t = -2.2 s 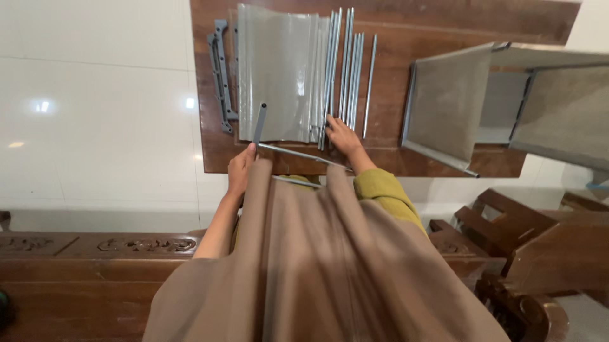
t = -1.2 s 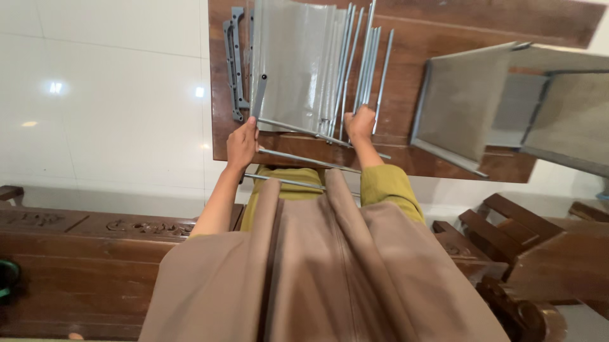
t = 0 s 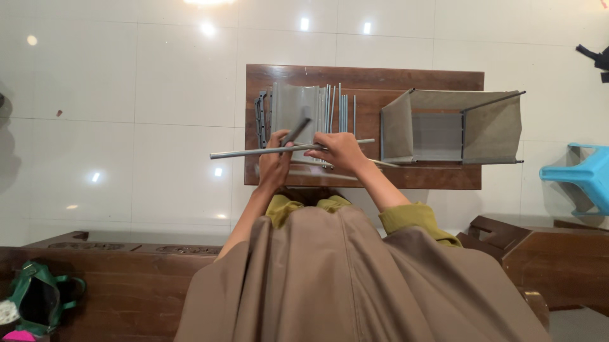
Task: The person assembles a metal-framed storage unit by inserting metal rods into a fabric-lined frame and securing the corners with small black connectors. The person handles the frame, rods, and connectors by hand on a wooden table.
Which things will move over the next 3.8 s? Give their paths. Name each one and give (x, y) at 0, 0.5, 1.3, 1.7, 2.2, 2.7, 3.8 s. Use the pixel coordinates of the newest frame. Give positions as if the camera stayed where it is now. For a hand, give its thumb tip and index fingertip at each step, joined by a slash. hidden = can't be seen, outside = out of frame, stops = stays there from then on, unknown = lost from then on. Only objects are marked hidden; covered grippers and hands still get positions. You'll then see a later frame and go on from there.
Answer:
gray bracket frame with metal rods: (303, 161) (306, 153) (320, 165) (315, 166) (322, 168) (321, 170) (340, 171)
silver metal rod: (293, 148) (325, 113) (349, 134) (359, 137) (362, 137) (365, 136) (369, 132)
left hand: (291, 141)/(288, 133) (276, 127)/(283, 131) (257, 130)/(273, 147) (270, 133)/(278, 151) (271, 136)/(281, 152) (274, 141)/(286, 156) (275, 146)/(291, 163)
right hand: (308, 156)/(322, 145) (335, 136)/(333, 123) (338, 133)/(335, 128) (335, 135)/(341, 133) (321, 132)/(327, 128) (308, 131)/(315, 130) (284, 133)/(289, 128)

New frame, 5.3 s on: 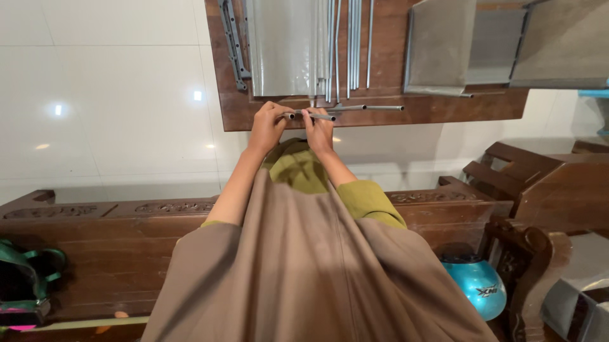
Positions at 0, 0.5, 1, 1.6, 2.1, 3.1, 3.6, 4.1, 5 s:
gray bracket frame with metal rods: (325, 111) (322, 117) (319, 119) (320, 120) (321, 118) (308, 128) (297, 70) (305, 77) (308, 92)
gray-beige fabric sheet: (283, 46) (283, 46) (283, 46) (283, 46) (281, 49) (289, 38) (353, 27) outside (263, 21)
left hand: (285, 118)/(292, 110) (288, 117)/(288, 111) (287, 123)/(284, 110) (264, 100)/(263, 96) (257, 92)/(253, 93) (294, 86)/(299, 57) (268, 75)/(273, 69) (274, 71)/(275, 67) (253, 72)/(252, 67)
right hand: (303, 111)/(306, 110) (303, 118)/(304, 113) (300, 123)/(304, 115) (298, 124)/(305, 112) (297, 123)/(303, 111) (351, 124)/(339, 130) (318, 85)/(346, 71) (332, 84)/(336, 81) (335, 106)/(337, 101)

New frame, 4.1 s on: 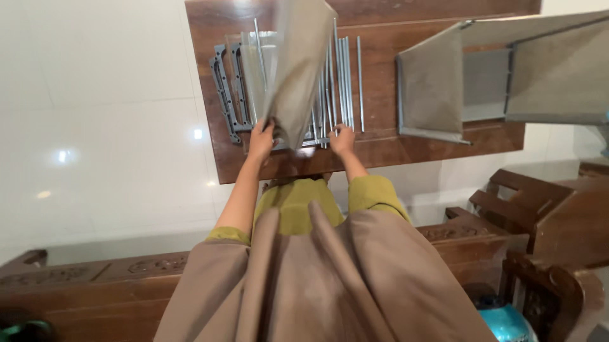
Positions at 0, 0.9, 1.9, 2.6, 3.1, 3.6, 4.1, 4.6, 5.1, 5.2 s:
gray bracket frame with metal rods: (303, 123) (307, 139) (300, 168) (296, 185) (255, 179) (261, 181) (254, 184) (256, 182) (257, 182) (256, 188)
gray-beige fabric sheet: (300, 66) (257, 100) (256, 171) (254, 201) (335, 232) (304, 170) (254, 164) (276, 164) (315, 174) (320, 201)
left hand: (272, 123)/(272, 118) (251, 130)/(249, 124) (234, 199)/(233, 178) (239, 201)/(243, 196) (303, 226)/(297, 193) (301, 178)/(306, 172) (308, 190)/(301, 173) (314, 186)/(307, 177) (319, 197)/(317, 188) (318, 197)/(317, 188)
right hand: (330, 129)/(334, 125) (335, 151)/(337, 147) (319, 172)/(322, 166) (321, 197)/(329, 184) (333, 198)/(326, 185) (325, 198)/(324, 184) (331, 202)/(329, 183) (331, 193)/(329, 181) (331, 193)/(329, 181) (333, 198)/(333, 183)

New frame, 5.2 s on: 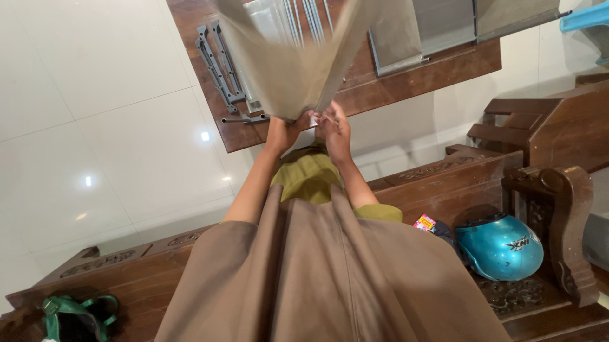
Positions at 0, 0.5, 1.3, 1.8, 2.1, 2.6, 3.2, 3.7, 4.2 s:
gray bracket frame with metal rods: (255, 119) (232, 113) (268, 121) (247, 120) (259, 127) (263, 124) (263, 124) (263, 123) (258, 123)
gray-beige fabric sheet: (295, 71) (342, 117) (306, 159) (330, 113) (342, 81) (339, 54) (363, 61) (367, 70) (352, 59)
left hand: (310, 114)/(308, 106) (270, 129)/(267, 110) (248, 137)/(249, 124) (251, 134)/(249, 124) (246, 130)/(239, 114) (250, 127)/(246, 109) (251, 124)/(252, 110) (254, 127)/(256, 112) (259, 126)/(254, 113)
right hand: (326, 115)/(323, 102) (315, 112)/(316, 100) (281, 148)/(277, 138) (259, 130)/(255, 125) (259, 121)/(262, 119) (259, 125)/(261, 122) (262, 130)/(261, 123) (264, 121)/(265, 116) (250, 128)/(254, 122)

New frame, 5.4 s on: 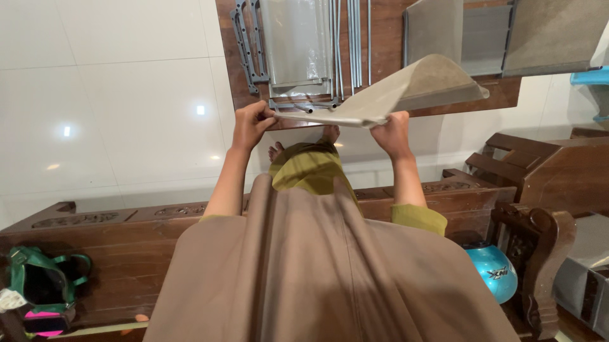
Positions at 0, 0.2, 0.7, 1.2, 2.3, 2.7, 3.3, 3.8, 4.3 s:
gray bracket frame with metal rods: (306, 105) (308, 107) (318, 102) (319, 103) (321, 110) stops
gray-beige fabric sheet: (395, 95) (332, 123) (341, 109) (330, 109) (326, 112) (323, 114) (323, 115) (315, 113) (315, 113)
left hand: (273, 119)/(268, 115) (272, 119)/(268, 118) (279, 111)/(281, 91) (276, 114)/(282, 102) (277, 118)/(279, 110) (275, 117)/(279, 109) (274, 119)/(279, 106) (248, 125)/(247, 115) (212, 90)/(211, 85)
right hand: (368, 114)/(365, 107) (367, 114)/(365, 108) (356, 106)/(354, 100) (359, 109)/(360, 100) (351, 109)/(350, 104) (350, 110)/(350, 105) (355, 114)/(353, 104) (313, 141)/(315, 140) (224, 105)/(227, 105)

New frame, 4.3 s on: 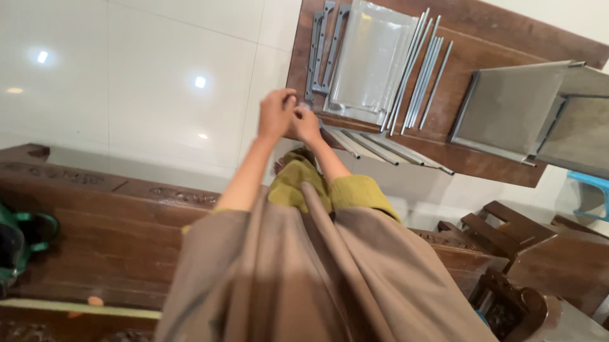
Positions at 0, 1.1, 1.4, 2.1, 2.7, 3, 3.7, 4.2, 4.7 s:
gray plastic connector bracket: (313, 55) (304, 67) (266, 80) (410, 128) (438, 125) (507, 164) (448, 151) (428, 155) (415, 152)
left hand: (292, 98)/(292, 92) (292, 97)/(290, 93) (279, 86)/(282, 86) (452, 155)/(449, 144) (484, 165)/(481, 153) (472, 197)/(470, 194) (432, 148)/(404, 124) (498, 169)/(505, 157) (477, 159)/(478, 151)
right hand: (289, 112)/(289, 112) (304, 98)/(307, 105) (300, 140)/(309, 130) (484, 190)/(478, 169) (501, 186)/(500, 178) (561, 163)/(547, 141) (508, 167)/(500, 164) (508, 166)/(496, 160) (474, 166)/(473, 161)

